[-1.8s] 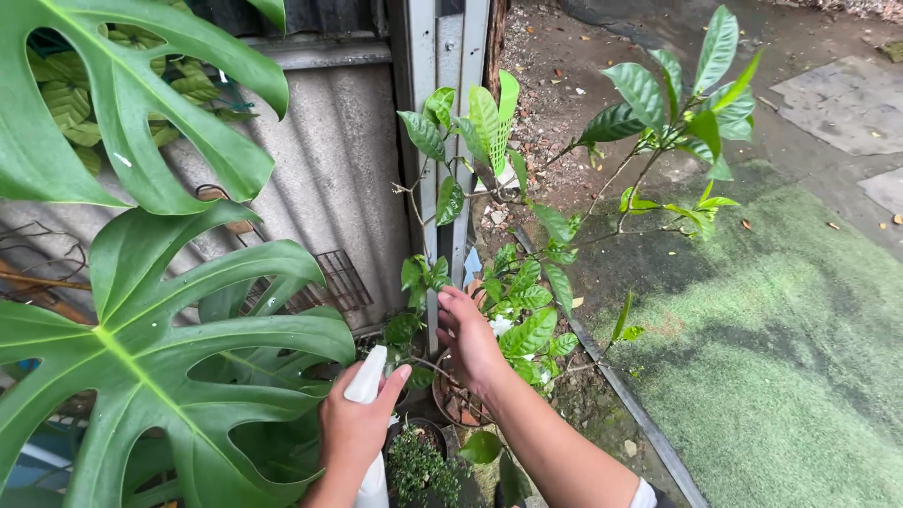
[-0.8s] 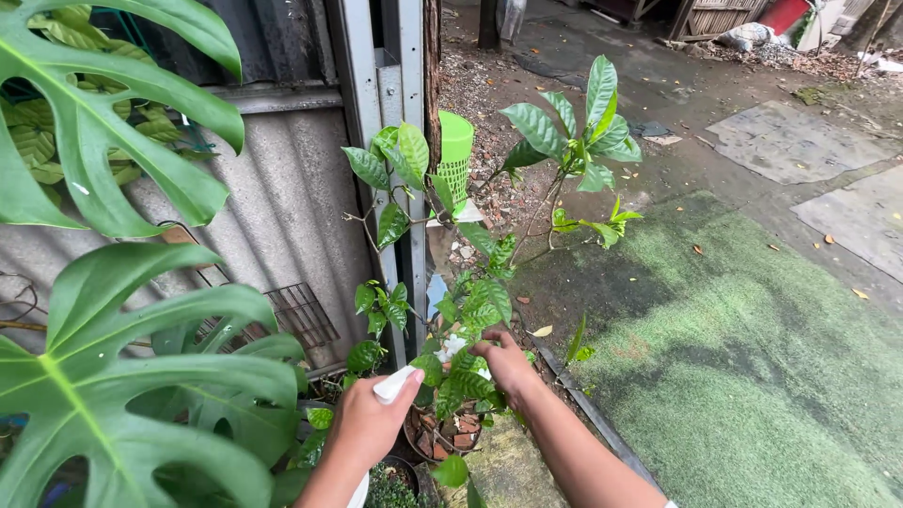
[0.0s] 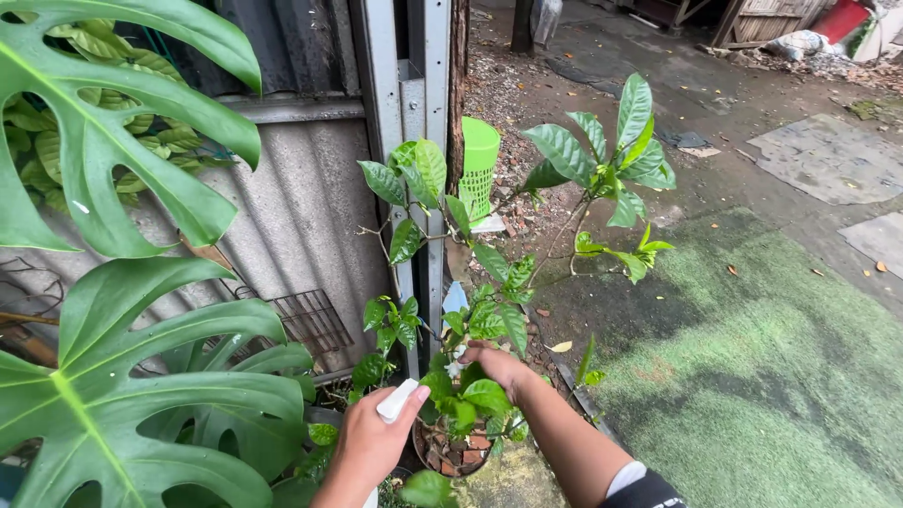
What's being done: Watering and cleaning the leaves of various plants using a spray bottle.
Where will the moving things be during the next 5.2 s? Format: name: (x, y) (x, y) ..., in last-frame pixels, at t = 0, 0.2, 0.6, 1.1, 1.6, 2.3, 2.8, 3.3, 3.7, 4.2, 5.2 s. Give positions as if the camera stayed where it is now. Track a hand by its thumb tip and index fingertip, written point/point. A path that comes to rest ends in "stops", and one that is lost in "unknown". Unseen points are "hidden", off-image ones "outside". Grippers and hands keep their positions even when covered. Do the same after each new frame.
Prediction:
white spray bottle: (384, 437) (383, 444) (397, 445) (399, 435) (368, 390) (387, 406) (495, 378) (523, 390) (481, 396) (503, 352) outside
left hand: (423, 391)/(411, 403) (423, 394)/(411, 406) (438, 395)/(424, 409) (441, 389)/(423, 401) (400, 310)/(394, 322) (440, 340)/(436, 340) (553, 289)/(533, 289) (571, 285)/(545, 293) (522, 307)/(502, 320) (549, 357)/(490, 284) (75, 478)/(100, 455)
right hand: (461, 359)/(462, 344) (463, 363)/(456, 361) (476, 366)/(476, 351) (483, 365)/(487, 348) (493, 328)/(495, 312) (567, 278)/(597, 264) (553, 279)/(556, 243) (542, 292)/(556, 245) (553, 322)/(592, 278) (469, 329)/(476, 275) outside/(277, 479)

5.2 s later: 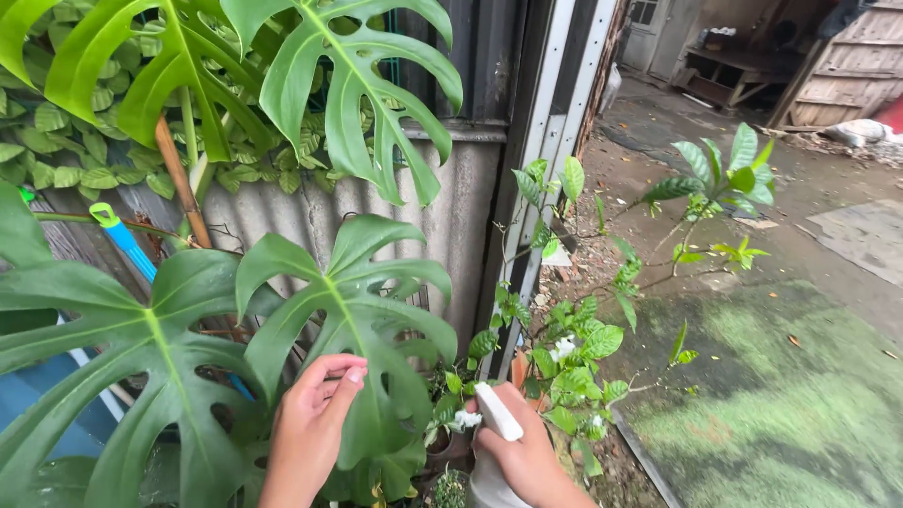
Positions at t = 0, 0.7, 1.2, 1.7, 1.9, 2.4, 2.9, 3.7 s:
white spray bottle: (497, 444) outside outside outside outside outside outside outside
left hand: (358, 375)/(363, 367) outside outside outside/(86, 501) outside/(75, 497) outside outside outside
right hand: (480, 436)/(472, 408) outside outside outside outside outside outside outside

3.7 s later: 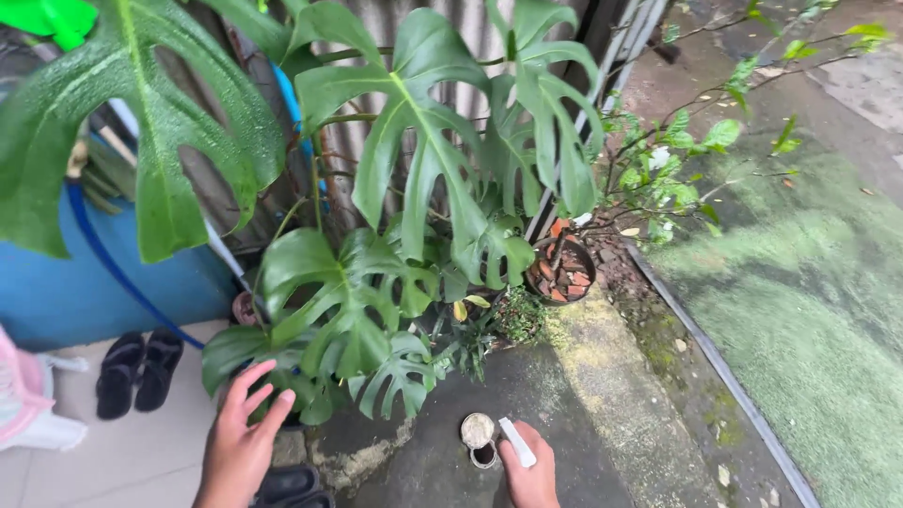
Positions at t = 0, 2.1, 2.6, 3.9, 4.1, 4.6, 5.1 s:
white spray bottle: (516, 459) (430, 353) (405, 375) (355, 411) (357, 417) (358, 414) (343, 417)
left hand: (291, 394)/(273, 362) (372, 274)/(363, 242) (358, 239)/(358, 231) (306, 337)/(328, 319) (323, 354)/(336, 339) (324, 355)/(338, 332) (312, 349)/(330, 342)
right hand: (501, 442)/(507, 434) (416, 351)/(418, 343) (396, 372)/(395, 367) (345, 407)/(350, 407) (348, 409)/(351, 408) (351, 406)/(354, 409) (334, 407)/(337, 400)

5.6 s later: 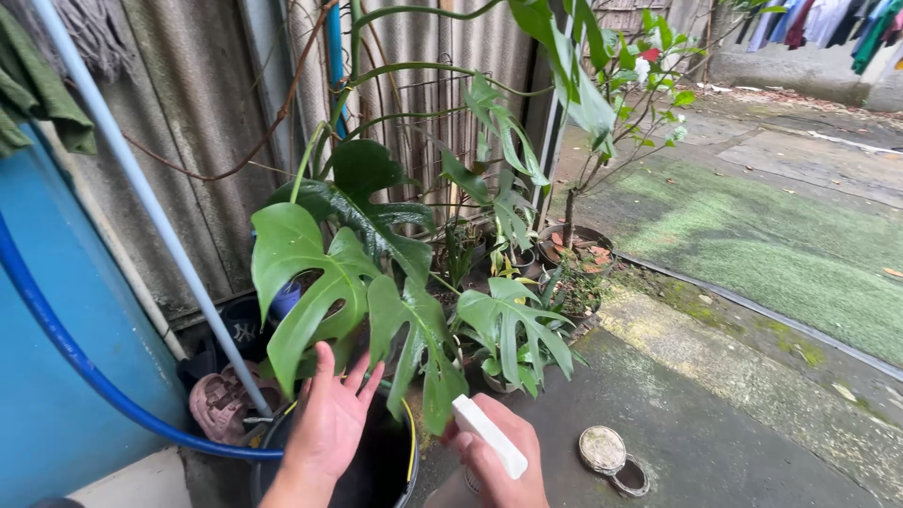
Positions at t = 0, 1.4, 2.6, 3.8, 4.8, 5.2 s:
white spray bottle: (481, 454) (581, 458) (498, 419) (425, 369) (478, 424) (454, 416)
left hand: (323, 353)/(344, 331) (464, 446)/(457, 433) (514, 452)/(482, 381) (456, 359)/(438, 337) (512, 425)/(504, 397) (489, 385)/(481, 398)
right hand: (465, 442)/(452, 437) (581, 405)/(572, 421) (479, 412)/(510, 367) (556, 373)/(537, 380) (600, 364)/(582, 371) (594, 364)/(576, 374)

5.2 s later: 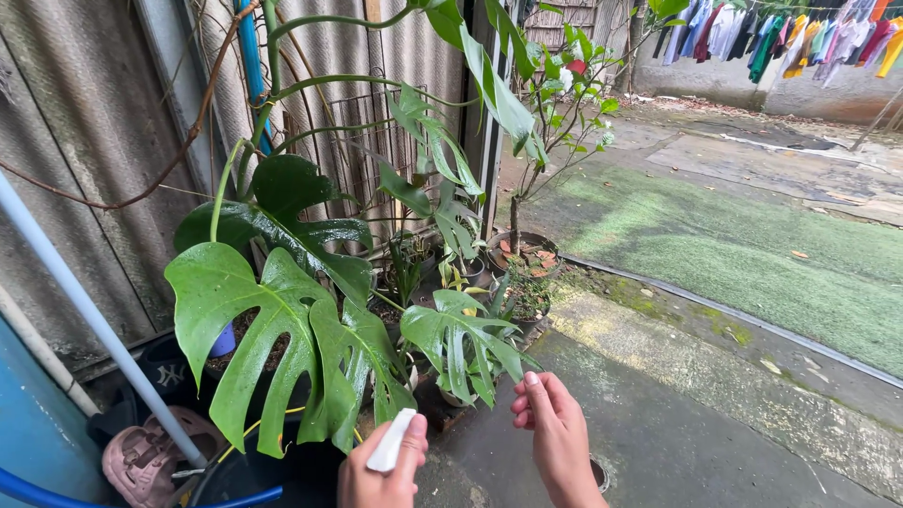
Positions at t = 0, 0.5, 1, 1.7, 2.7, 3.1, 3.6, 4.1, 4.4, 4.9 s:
white spray bottle: (391, 452) (340, 445) (286, 448) (349, 443) (404, 457) (456, 450) (456, 413) (428, 382) (457, 402) (505, 402)
left hand: (425, 414)/(421, 429) (363, 394)/(362, 398) (286, 382)/(299, 387) (368, 394)/(368, 396) (424, 436)/(420, 447) (465, 386)/(455, 395) (451, 328)/(450, 329) (426, 307)/(425, 305) (477, 326)/(470, 313) (537, 318)/(531, 339)
right hand: (533, 379)/(518, 391) (521, 380)/(506, 395) (496, 380)/(484, 396) (496, 382)/(484, 399) (513, 389)/(504, 409) (559, 379)/(547, 398) (566, 382)/(559, 404) (559, 389)/(554, 410) (552, 381)/(548, 403) (595, 372)/(586, 362)

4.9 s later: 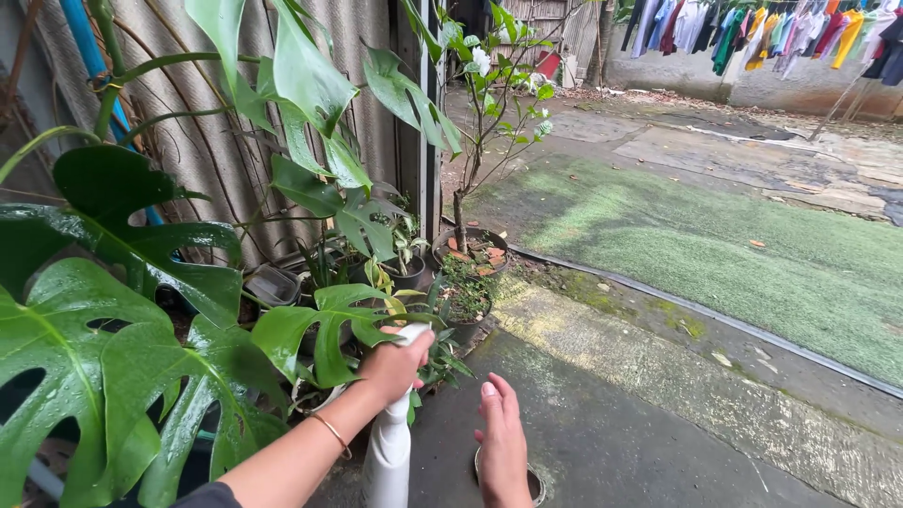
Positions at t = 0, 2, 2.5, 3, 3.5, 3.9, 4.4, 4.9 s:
white spray bottle: (389, 430) (421, 424) (385, 341) (241, 373) (247, 376) (221, 385) (272, 391) (324, 396)
left hand: (430, 332)/(425, 356) (462, 430)/(442, 426) (443, 292)/(406, 306) (17, 320)/(14, 306) outside outside outside outside
right hand: (490, 390)/(490, 377) (476, 470)/(488, 460) (343, 403)/(402, 297) (219, 318)/(252, 296) (240, 290)/(248, 311) (204, 338)/(212, 334) (276, 321)/(277, 316) (342, 306)/(344, 300)

